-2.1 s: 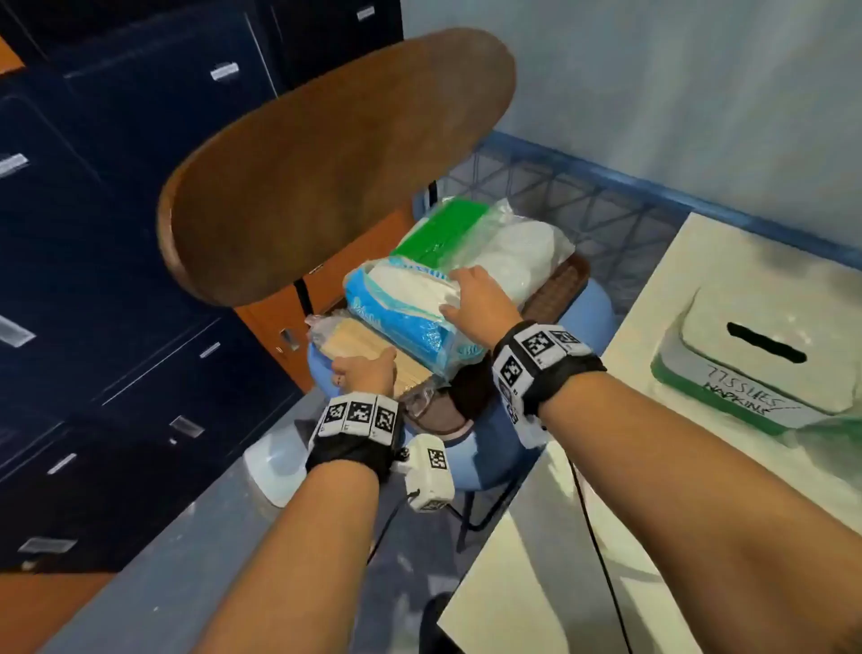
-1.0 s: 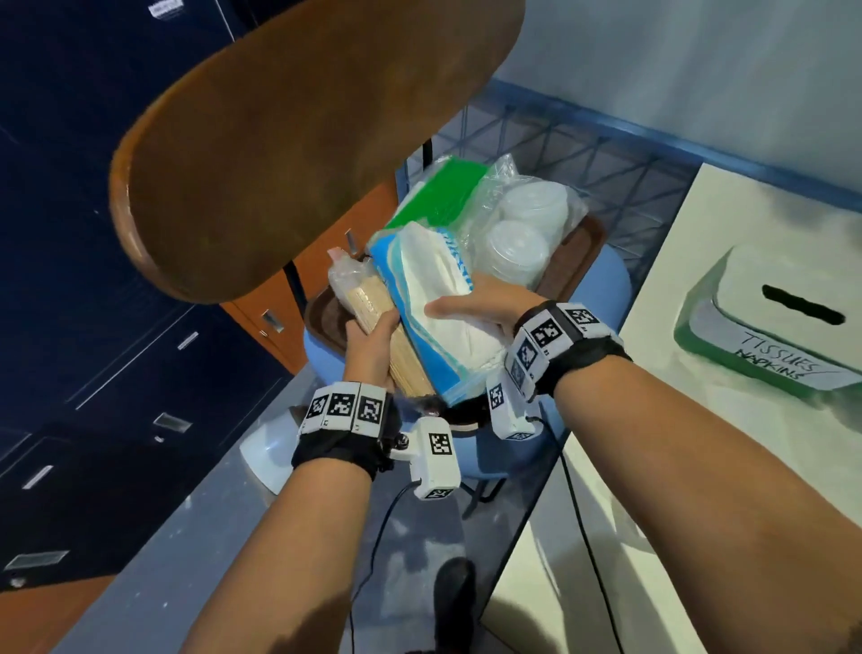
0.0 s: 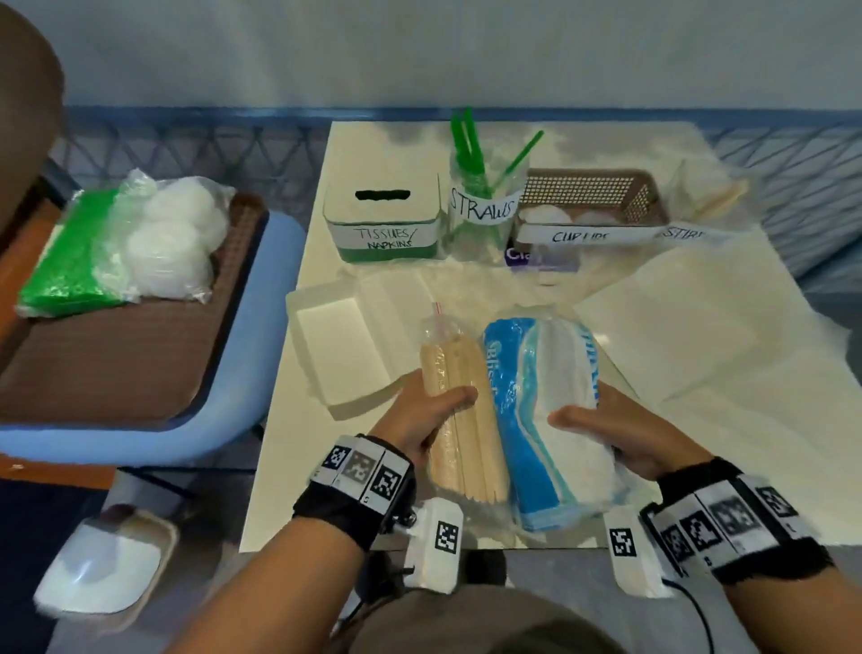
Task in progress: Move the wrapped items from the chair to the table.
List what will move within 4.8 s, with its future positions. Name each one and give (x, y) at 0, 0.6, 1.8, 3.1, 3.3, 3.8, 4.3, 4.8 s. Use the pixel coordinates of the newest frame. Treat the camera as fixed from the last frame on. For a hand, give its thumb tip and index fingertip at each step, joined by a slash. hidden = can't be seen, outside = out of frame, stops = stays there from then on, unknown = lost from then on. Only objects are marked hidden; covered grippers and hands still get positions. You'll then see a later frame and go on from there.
clear zip bag of wooden stirrers: (462, 415) (476, 411) hidden hidden (475, 397) stops
blue and white tissue pack: (548, 418) (544, 409) hidden (535, 367) stops
wrapped pack of green straws: (74, 252) (74, 252) (78, 231) (210, 275) (334, 293) (592, 364) (632, 414) (629, 410)
wrapped pack of white cup lids: (175, 239) (175, 239) (168, 233) (309, 267) (435, 287) (709, 356) (708, 405) (701, 404)
left hand: (484, 391)/(461, 378) (492, 385)/(464, 376) (79, 242)/(33, 252) (228, 264)/(231, 266) (354, 277)/(344, 276) (611, 352)/(552, 333) (679, 397)/(609, 393) (637, 390)/(594, 390)
right hand: (547, 425)/(535, 387) (535, 400)/(553, 378) (148, 230)/(215, 224) (276, 253)/(326, 235) (419, 275)/(435, 255) (698, 350)/(701, 318) (712, 400)/(718, 361) (710, 398)/(706, 371)

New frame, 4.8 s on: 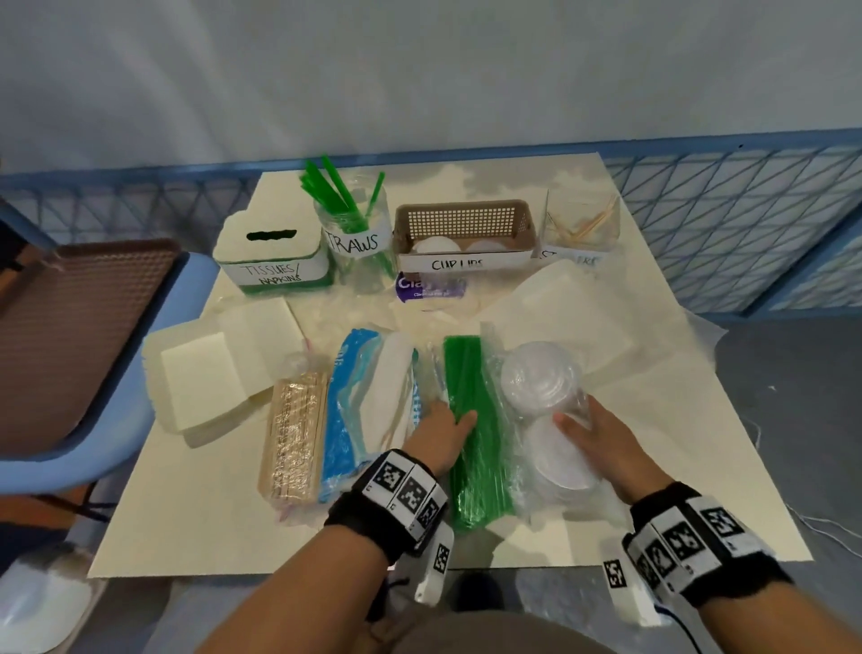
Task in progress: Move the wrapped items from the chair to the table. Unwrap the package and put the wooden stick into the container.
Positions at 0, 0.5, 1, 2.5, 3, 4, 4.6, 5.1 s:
clear zip bag of wooden stirrers: (295, 436) (295, 436) (290, 428) (270, 323) (303, 354) (307, 330) (302, 333) (302, 326)
wrapped pack of green straws: (475, 429) (459, 356) stops
wrapped pack of white cup lids: (550, 421) (530, 389) stops
left hand: (476, 408)/(452, 411) (421, 384)/(419, 365) (302, 424)/(276, 439) (292, 282)/(277, 287) (301, 325)/(289, 331) (315, 304)/(298, 305) (309, 288)/(316, 295) (261, 295)/(251, 300)
right hand: (553, 414)/(563, 388) (489, 373)/(494, 325) (281, 437)/(311, 405) (288, 292)/(291, 285) (309, 315)/(314, 307) (341, 304)/(335, 307) (322, 298)/(321, 304) (392, 295)/(376, 301)

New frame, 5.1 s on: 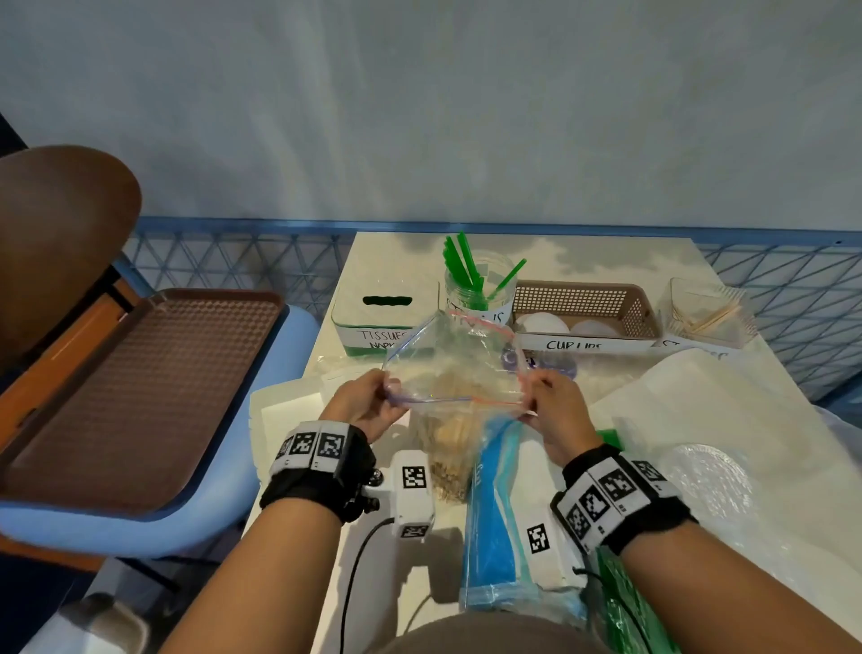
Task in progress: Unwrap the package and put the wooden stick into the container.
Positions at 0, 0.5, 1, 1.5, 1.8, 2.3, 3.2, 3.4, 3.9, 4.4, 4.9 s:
clear zip bag of wooden stirrers: (453, 411) (466, 395) (465, 393) (450, 403) (454, 402) (459, 410) (467, 395) (471, 408) (514, 370) stops
bundle of wooden stirrers: hidden hidden hidden hidden (452, 400) (468, 388) (505, 375) (524, 357) (625, 283) (786, 232) (847, 199)
left hand: (396, 369)/(392, 376) (416, 358)/(422, 355) (440, 351)/(433, 361) (427, 355)/(418, 361) (421, 346)/(405, 343) (443, 347)/(465, 326) (453, 313)/(472, 351) (459, 320)/(472, 356) (560, 248)/(549, 270) (718, 264)/(758, 291) (740, 246)/(730, 253)
right hand: (530, 381)/(516, 386) (550, 350)/(543, 332) (453, 396)/(458, 401) (439, 423)/(460, 410) (454, 409)/(463, 419) (455, 398)/(450, 387) (488, 346)/(493, 346) (507, 331)/(499, 332) (610, 250)/(605, 258) (742, 210)/(752, 208) (824, 175)/(820, 176)

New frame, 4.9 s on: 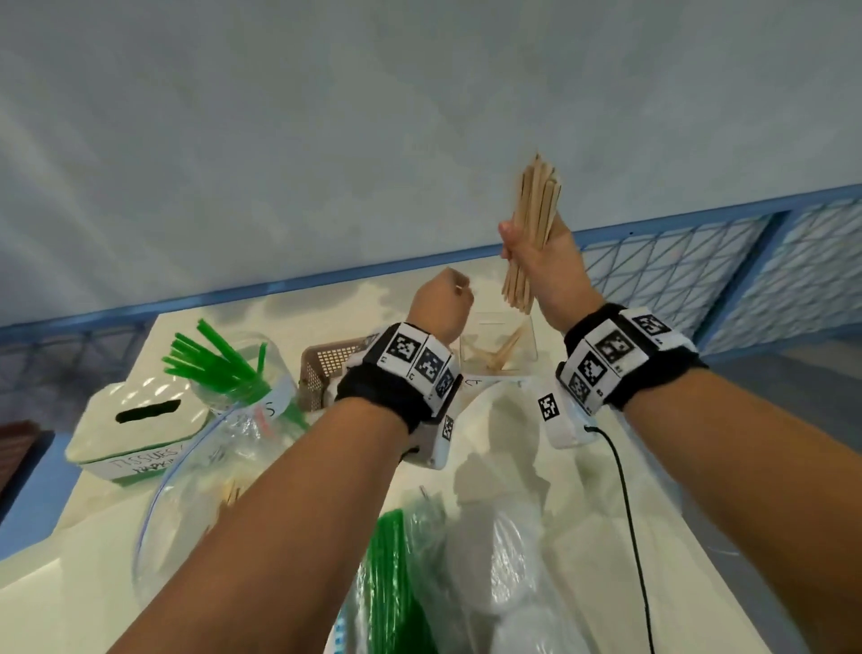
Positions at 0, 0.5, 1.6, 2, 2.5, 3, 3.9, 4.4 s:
clear zip bag of wooden stirrers: (199, 502) (199, 502) (199, 502) (199, 502) (199, 502) (199, 502) (177, 541) (143, 563)
bundle of wooden stirrers: (531, 236) (489, 316) (499, 315) (475, 328) (469, 330) (467, 334) (464, 341) (464, 341)
left hand: (472, 289)/(474, 294) (467, 357)/(465, 361) (457, 321)/(453, 322) (446, 317)/(450, 323) (440, 342)/(448, 308) (327, 348)/(330, 318) (124, 574)/(147, 498) (121, 561)/(132, 489)
right hand: (503, 216)/(508, 214) (470, 307)/(477, 296) (482, 303)/(485, 299) (466, 331)/(457, 329) (465, 354)/(474, 338) (386, 353)/(387, 320) (191, 552)/(253, 490) (226, 516)/(243, 511)

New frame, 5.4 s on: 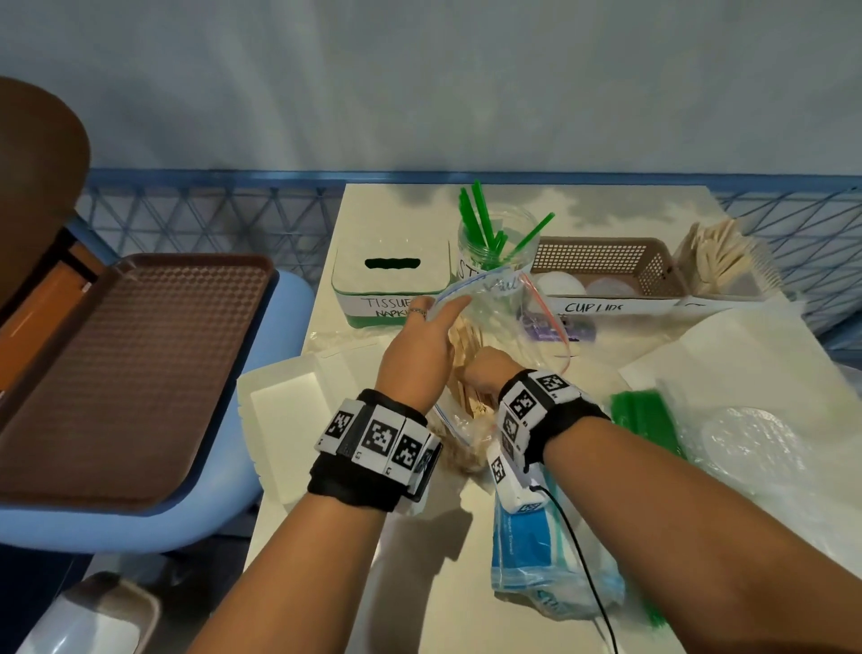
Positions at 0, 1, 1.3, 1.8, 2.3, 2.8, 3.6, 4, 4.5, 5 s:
clear zip bag of wooden stirrers: (471, 371) (475, 383) (495, 351) (495, 351) (495, 351) (495, 351) (495, 351) (495, 351) (495, 351) (505, 360)
bundle of wooden stirrers: (717, 256) (717, 256) (717, 256) (723, 254) (729, 252) (735, 250) hidden hidden hidden hidden
bundle of wooden stirrers: (467, 364) (525, 306) (645, 227) outside outside (794, 204) (731, 239) (723, 247) (719, 257) (719, 257)
left hand: (435, 341)/(467, 291) (445, 317)/(443, 306) (569, 171)/(556, 191) (777, 218)/(818, 258) outside (738, 265)/(705, 215) (718, 258)/(703, 219) (722, 263)/(705, 216) (734, 244)/(714, 188) (533, 256)/(531, 212)
right hand: (461, 371)/(470, 387) (499, 292)/(493, 319) (607, 213)/(595, 237) (846, 144)/(826, 151) outside (769, 205)/(770, 207) (711, 243)/(709, 240) (721, 240)/(734, 230) (773, 209)/(789, 184) (510, 290)/(503, 284)

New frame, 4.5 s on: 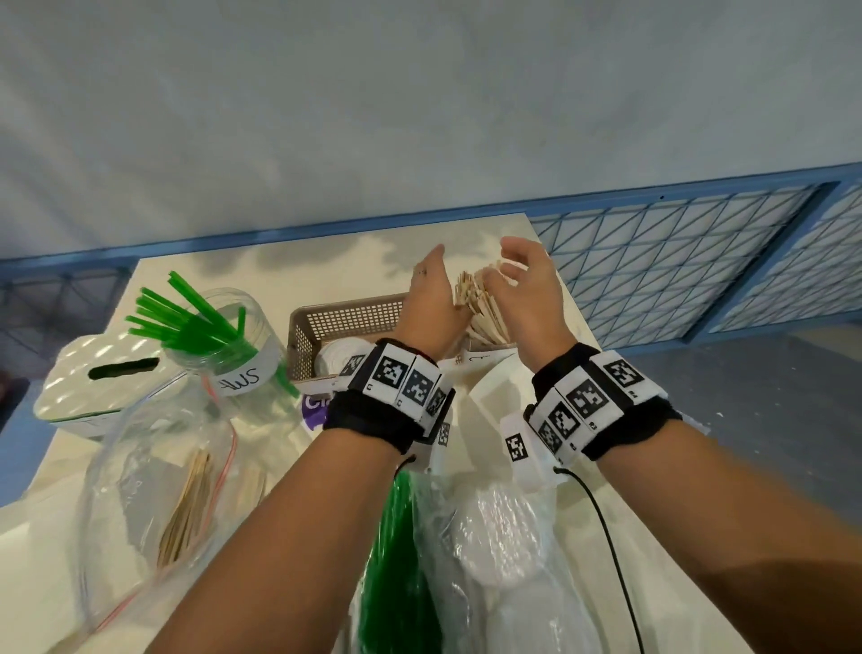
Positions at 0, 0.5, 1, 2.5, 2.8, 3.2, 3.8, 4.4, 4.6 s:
clear zip bag of wooden stirrers: (164, 499) (179, 501) (181, 500) (179, 532) (180, 531) (177, 544) (172, 531) (49, 522) (49, 522)
bundle of wooden stirrers: hidden hidden (188, 483) (204, 473) (206, 460) (143, 478) (186, 407) (116, 339) (137, 357)
left hand: (465, 305)/(440, 245) (143, 389)/(136, 335) (72, 482)/(86, 457) (91, 437)/(122, 430) (129, 441)/(150, 404) (113, 456)/(137, 404) (110, 486)/(157, 423) (99, 390)/(175, 422) (165, 399)/(243, 445)
right hand: (485, 267)/(504, 237) (143, 427)/(153, 414) (164, 507)/(224, 484) (172, 499)/(201, 477) (173, 490)/(198, 464) (115, 506)/(124, 487) (149, 398)/(152, 411) (50, 342)/(68, 353) (69, 348)/(86, 372)

